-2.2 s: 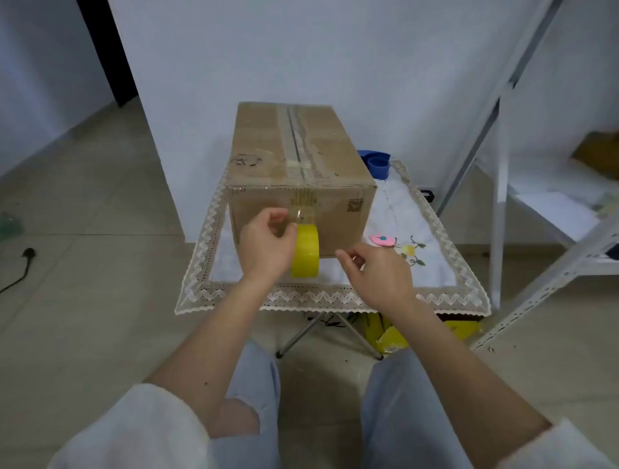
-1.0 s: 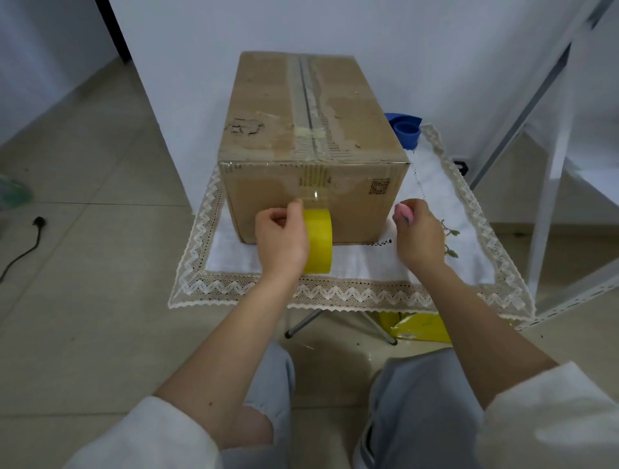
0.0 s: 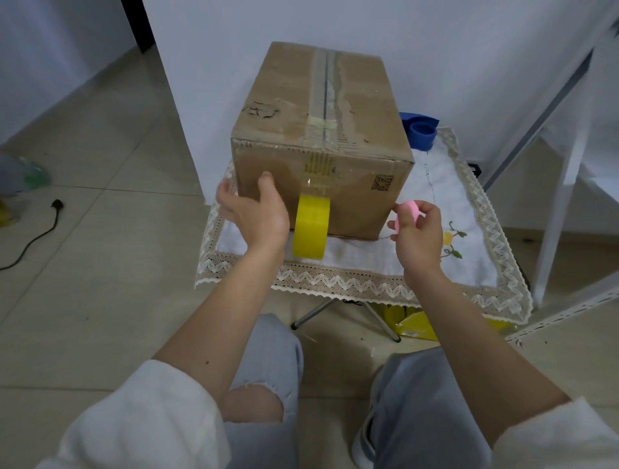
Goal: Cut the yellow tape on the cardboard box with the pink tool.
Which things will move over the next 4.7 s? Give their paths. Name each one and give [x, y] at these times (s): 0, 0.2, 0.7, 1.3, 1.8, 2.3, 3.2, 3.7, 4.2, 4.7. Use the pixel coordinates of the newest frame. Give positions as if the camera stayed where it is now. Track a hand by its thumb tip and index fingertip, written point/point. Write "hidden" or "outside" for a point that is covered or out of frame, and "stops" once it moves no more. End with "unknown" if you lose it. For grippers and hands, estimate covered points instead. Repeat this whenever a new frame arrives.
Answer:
yellow tape roll: [311, 226] [310, 228] [311, 229] [306, 230] [298, 234] [292, 239] [284, 245] [281, 247] [292, 244] [290, 244]
small pink cutter: [407, 214] [408, 208] [355, 200] [348, 196] [328, 185] [320, 189] stops
left hand: [266, 172]/[236, 178] [305, 184]/[289, 201] [308, 190]/[300, 201] [310, 190]/[307, 196] [301, 192]/[310, 195] [307, 195]/[310, 195] [320, 200]/[307, 196] [319, 195]/[308, 197] [313, 196]/[306, 197] [307, 188]/[306, 193]
right hand: [408, 204]/[410, 203] [408, 198]/[407, 195] [354, 199]/[343, 192] [339, 196]/[334, 195] [320, 186]/[316, 178] [313, 189]/[310, 182] [306, 186]/[306, 178] [305, 185]/[306, 179] [307, 185]/[311, 181] [311, 180]/[316, 177]

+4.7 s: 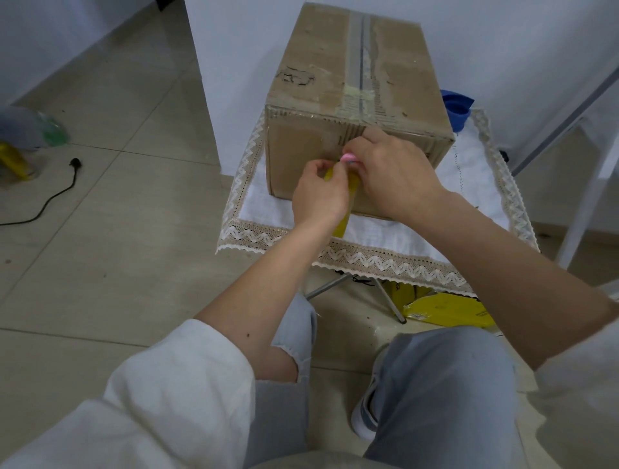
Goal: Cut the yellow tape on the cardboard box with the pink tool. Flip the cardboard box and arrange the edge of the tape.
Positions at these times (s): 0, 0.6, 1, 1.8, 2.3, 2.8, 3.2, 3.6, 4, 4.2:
yellow tape roll: [343, 201] [345, 203] [334, 223] [354, 216] [339, 222] [341, 227] [339, 229] [335, 229] [339, 227] [341, 227]
small pink cutter: [351, 159] [369, 166] [353, 159] [412, 209] [429, 227] [435, 235] [459, 225] [427, 240] [423, 242] hidden
left hand: [340, 157]/[337, 163] [335, 163]/[338, 168] [319, 182]/[327, 184] [364, 213]/[358, 194] [362, 243]/[371, 216] [379, 238]/[375, 200] [395, 234]/[399, 211] [380, 237]/[383, 208] [371, 241]/[367, 204] [371, 243]/[364, 202]
right hand: [347, 148]/[350, 147] [364, 153]/[367, 150] [347, 150]/[349, 145] [409, 209]/[403, 199] [426, 225]/[425, 215] [435, 235]/[427, 225] [459, 222]/[458, 214] [425, 241]/[426, 233] [425, 234]/[433, 224] [412, 229]/[414, 219]

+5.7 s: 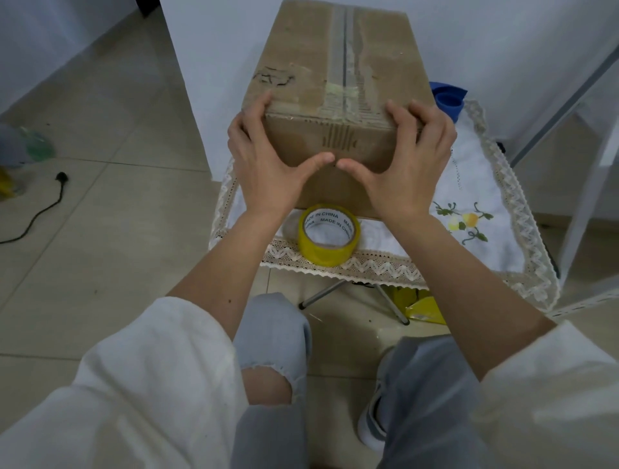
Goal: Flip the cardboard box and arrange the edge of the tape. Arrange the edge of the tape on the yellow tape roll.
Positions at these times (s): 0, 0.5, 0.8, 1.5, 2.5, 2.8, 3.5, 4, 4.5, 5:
yellow tape roll: [329, 235] [329, 235] [329, 235] [329, 235] [329, 235] [329, 235] [329, 235] [337, 224] [399, 196] [433, 219]
left hand: [339, 152]/[271, 99] [317, 123]/[269, 73] [306, 119]/[319, 106] [341, 126]/[318, 106] [332, 137]/[306, 98] [350, 150]/[338, 65] [341, 162]/[351, 132] [369, 238]/[345, 235] [417, 210]/[392, 207] [435, 223]/[434, 220]
right hand: [337, 154]/[392, 108] [356, 147]/[387, 91] [326, 180]/[335, 130] [362, 121]/[457, 102] [354, 148]/[440, 119] [340, 143]/[370, 72] [388, 169]/[409, 131] [382, 216]/[375, 210] [412, 198]/[399, 196] [471, 183]/[441, 193]

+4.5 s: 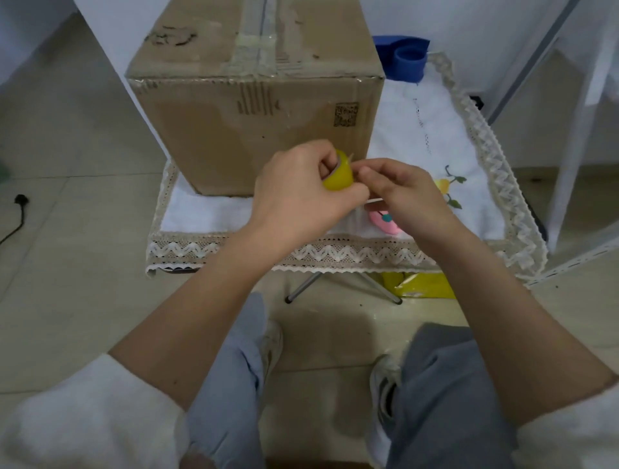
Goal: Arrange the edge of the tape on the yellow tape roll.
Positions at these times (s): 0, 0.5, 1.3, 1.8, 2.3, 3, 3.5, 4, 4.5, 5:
yellow tape roll: [334, 172] [384, 194] [378, 201] [373, 202] [370, 200] [370, 200] [358, 201] [361, 198] [372, 198] [359, 203]
left hand: [361, 186]/[333, 186] [390, 198]/[387, 195] [394, 194]/[380, 197] [389, 195]/[367, 203] [388, 194]/[364, 202] [385, 189]/[370, 207] [377, 189]/[356, 208] [386, 188]/[353, 218] [385, 188]/[364, 217] [374, 186]/[351, 198]
right hand: [363, 171]/[349, 171] [427, 144]/[395, 161] [387, 179]/[387, 177] [388, 180]/[388, 180] [384, 178]/[384, 178] [386, 179]/[384, 179] [388, 177]/[386, 179] [398, 167]/[397, 170] [412, 162]/[410, 162] [422, 150]/[421, 151]

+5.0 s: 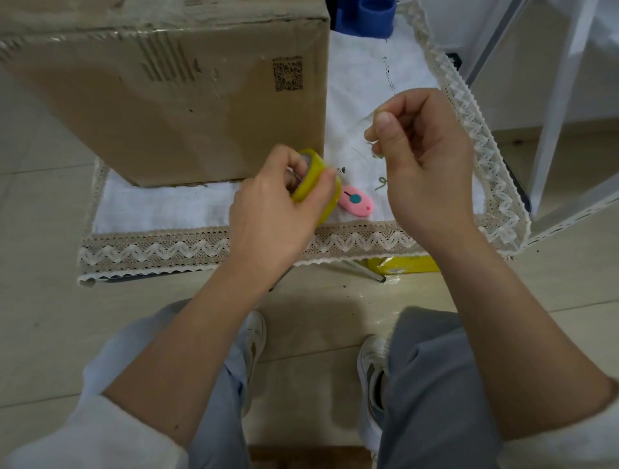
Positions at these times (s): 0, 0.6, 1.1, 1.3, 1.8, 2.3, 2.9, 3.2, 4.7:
yellow tape roll: [314, 186] [313, 193] [306, 189] [298, 185] [289, 188] [288, 190] [292, 191] [294, 191] [288, 194]
left hand: [332, 164]/[307, 181] [330, 175]/[326, 110] [321, 154]/[305, 104] [308, 118]/[293, 92] [274, 97]/[267, 83] [277, 98]/[246, 69] [295, 118]/[266, 65] [299, 123]/[275, 73] [278, 113]/[263, 92]
right hand: [383, 115]/[382, 117] [377, 117]/[377, 118] [330, 91]/[328, 91] [316, 88]/[312, 89] [304, 91]/[311, 47] [312, 106]/[310, 84] [310, 117]/[312, 82] [313, 113]/[315, 94] [302, 139]/[305, 103]

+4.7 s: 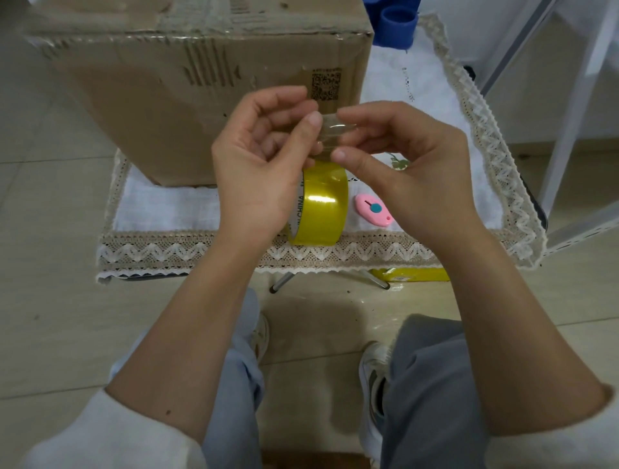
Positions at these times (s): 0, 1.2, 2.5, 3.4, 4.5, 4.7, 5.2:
yellow tape roll: [318, 203] [318, 198] [334, 198] [337, 188] [342, 189] [348, 187] [370, 180]
left hand: [314, 123]/[301, 101] [301, 121]/[308, 104] [338, 169]/[315, 149] [358, 200]/[356, 143] [358, 199]/[361, 154] [367, 201]/[366, 132] [391, 199]/[388, 120]
right hand: [337, 150]/[344, 115] [341, 145]/[343, 136] [351, 154]/[356, 122] [381, 136]/[393, 110] [375, 153]/[377, 142] [389, 153]/[379, 151] [407, 149]/[402, 147]

